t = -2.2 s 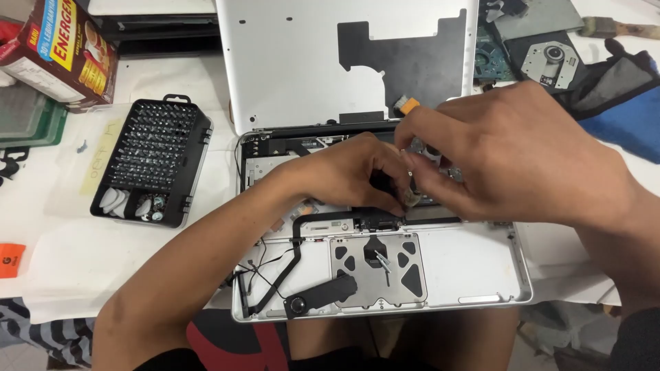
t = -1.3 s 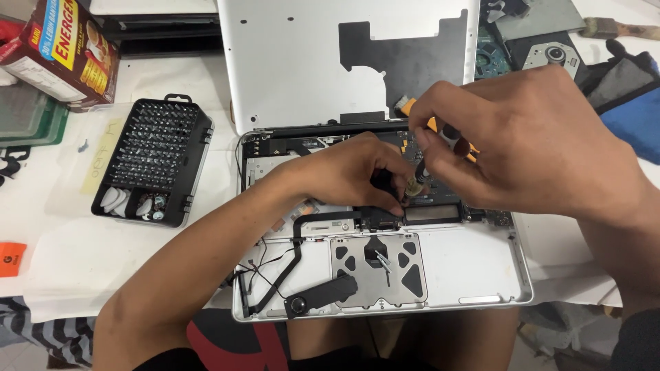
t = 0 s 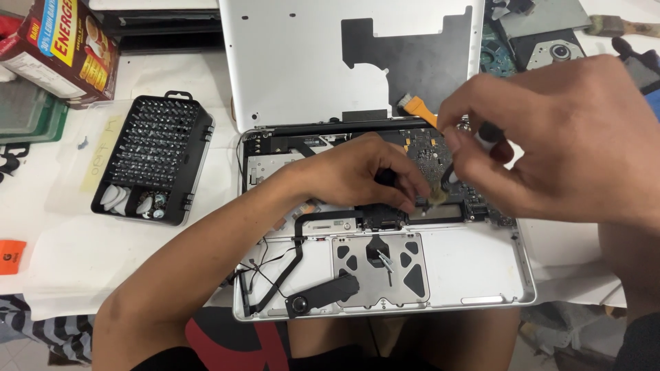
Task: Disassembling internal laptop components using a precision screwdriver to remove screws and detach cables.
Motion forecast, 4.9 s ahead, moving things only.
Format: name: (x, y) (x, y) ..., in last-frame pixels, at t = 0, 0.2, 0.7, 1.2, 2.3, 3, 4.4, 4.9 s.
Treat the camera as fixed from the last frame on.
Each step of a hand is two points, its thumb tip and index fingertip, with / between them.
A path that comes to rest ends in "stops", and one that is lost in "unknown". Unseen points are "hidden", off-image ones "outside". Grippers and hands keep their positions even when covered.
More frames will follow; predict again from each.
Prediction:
black and grey precision screwdriver: (457, 168) (457, 194) (454, 192) (426, 191) (425, 218) (432, 165) (424, 211) (433, 192)
left hand: (412, 211)/(429, 201) (414, 224)/(429, 210) (417, 220)/(433, 215) (402, 223)/(408, 219) (406, 238)/(409, 227) (405, 234)/(422, 217) (400, 224)/(400, 222) (408, 230)/(419, 220)
right hand: (454, 132)/(448, 125) (449, 160)/(446, 153) (449, 163)/(444, 159) (423, 164)/(420, 152) (429, 231)/(427, 217) (414, 189)/(404, 142) (399, 239)/(415, 191) (421, 208)/(427, 159)

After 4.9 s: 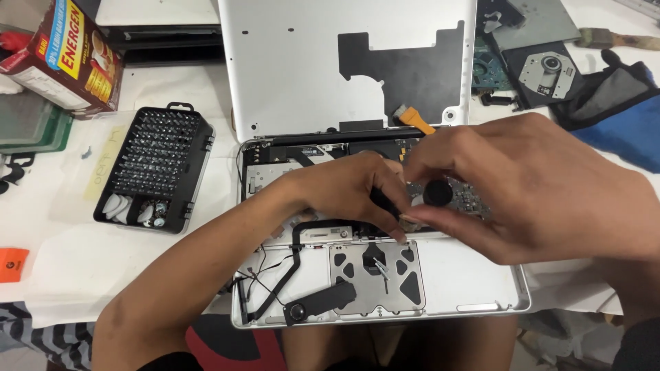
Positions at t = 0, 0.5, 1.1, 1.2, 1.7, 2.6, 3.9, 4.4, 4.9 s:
black and grey precision screwdriver: (426, 203) (414, 217) (415, 219) (419, 215) (430, 203) (427, 217) (440, 183) (523, 165) (533, 157)
left hand: (403, 239)/(415, 229) (400, 241)/(412, 234) (402, 242)/(413, 233) (402, 242)/(413, 231) (404, 241)/(405, 232) (394, 229)/(406, 225) (408, 252)/(404, 244) (409, 263)/(411, 259) (419, 228)/(433, 221)
right hand: (414, 218)/(420, 171) (419, 263)/(424, 240) (428, 218)/(415, 205) (414, 227)/(432, 214) (404, 206)/(402, 162) (445, 236)/(415, 212) (421, 167)/(426, 158) (515, 134)/(510, 122) (535, 118)/(547, 123)

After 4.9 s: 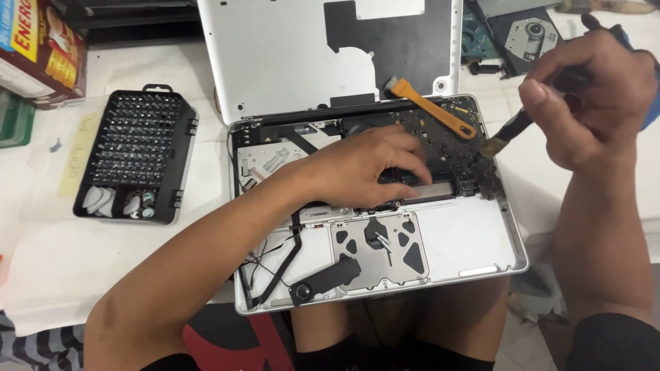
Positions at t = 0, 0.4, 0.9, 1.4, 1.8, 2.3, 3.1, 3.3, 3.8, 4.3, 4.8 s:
black and grey precision screwdriver: (526, 115) (522, 126) (525, 132) (527, 135) (533, 147) (525, 132) (524, 134) (527, 129) (510, 136) (494, 142) (522, 138)
left hand: (417, 196)/(430, 189) (412, 187)/(421, 190) (414, 186)/(419, 190) (411, 185)/(416, 191) (408, 184)/(416, 192) (410, 186)/(417, 191) (411, 186)/(417, 190) (409, 187)/(418, 188) stops
right hand: (528, 76)/(539, 80) (523, 91)/(536, 91) (520, 110)/(533, 102) (522, 122)/(555, 90) (534, 132)/(553, 130) (521, 121)/(532, 103) (509, 118)/(540, 115) (519, 127)/(533, 107) (497, 119)/(520, 113) (473, 123)/(506, 117) (528, 114)/(526, 99)

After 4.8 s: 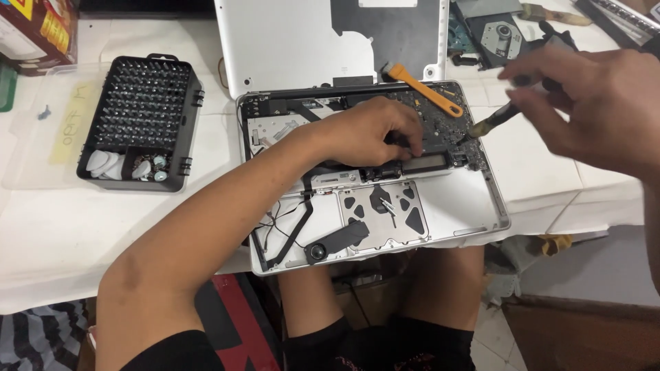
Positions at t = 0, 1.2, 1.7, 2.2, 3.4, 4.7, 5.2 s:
black and grey precision screwdriver: (508, 110) (503, 102) (520, 97) (510, 100) (512, 96) (528, 99) (529, 106)
left hand: (408, 158)/(418, 161) (412, 153)/(419, 162) (408, 155)/(417, 160) (412, 154)/(418, 160) (417, 154)/(422, 158) stops
right hand: (513, 89)/(512, 76) (493, 93)/(495, 66) (507, 92)/(519, 61) (508, 74)/(501, 81) (491, 76)/(504, 69) (524, 88)/(506, 72) (531, 103)/(508, 82)

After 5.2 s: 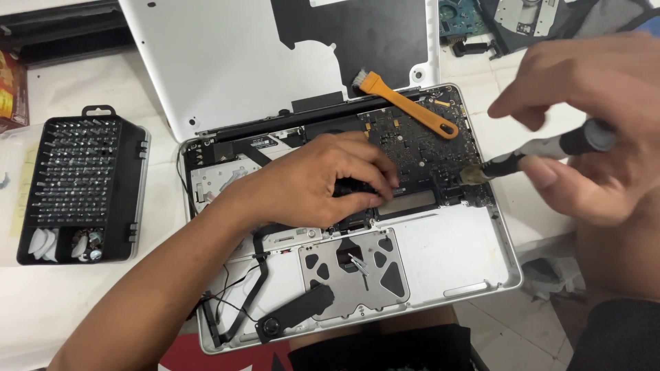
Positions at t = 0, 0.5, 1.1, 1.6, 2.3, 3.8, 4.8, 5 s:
black and grey precision screwdriver: (529, 155) (496, 133) (486, 134) (483, 134) (486, 131) (477, 116) (449, 120) (445, 127)
left hand: (383, 202)/(389, 209) (383, 204)/(390, 208) (385, 205)/(391, 207) (384, 209)/(390, 207) (384, 209)/(391, 205) (385, 211)/(395, 206) (386, 229)/(375, 223) (382, 232)/(369, 229)
right hand: (529, 153)/(499, 114) (485, 135)/(545, 61) (481, 143)/(512, 95) (497, 164)/(510, 92) (495, 170)/(510, 81) (457, 126)/(501, 55) (454, 120)/(494, 43) (462, 120)/(492, 37)

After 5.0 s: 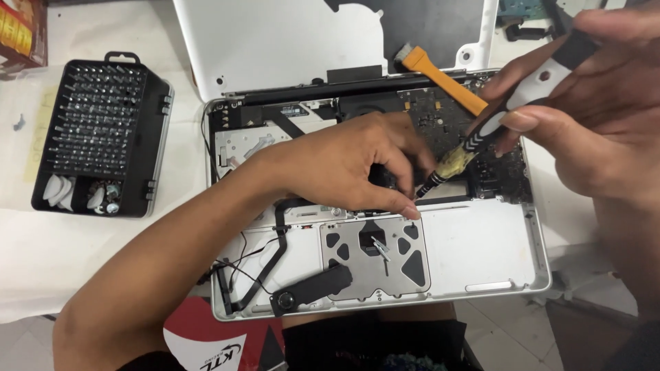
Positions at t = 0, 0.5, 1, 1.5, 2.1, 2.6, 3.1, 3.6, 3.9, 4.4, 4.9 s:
black and grey precision screwdriver: (500, 115) (554, 137) (554, 127) (556, 132) (556, 144) (572, 152) (567, 152) (566, 146) (572, 144) (561, 144) (579, 144)
left hand: (413, 220)/(397, 215) (413, 246)/(410, 240) (408, 248)/(406, 240) (410, 249)/(406, 241) (411, 248)/(402, 243) (408, 249)/(404, 241) stops
right hand: (517, 110)/(582, 17) (537, 152)/(598, 73) (534, 132)/(607, 63) (535, 139)/(618, 71) (545, 145)/(625, 92) (596, 165)/(609, 106) (568, 154)/(611, 133) (601, 133)/(600, 116) (596, 140)/(626, 93) (553, 163)/(608, 115) (594, 106)/(591, 123)

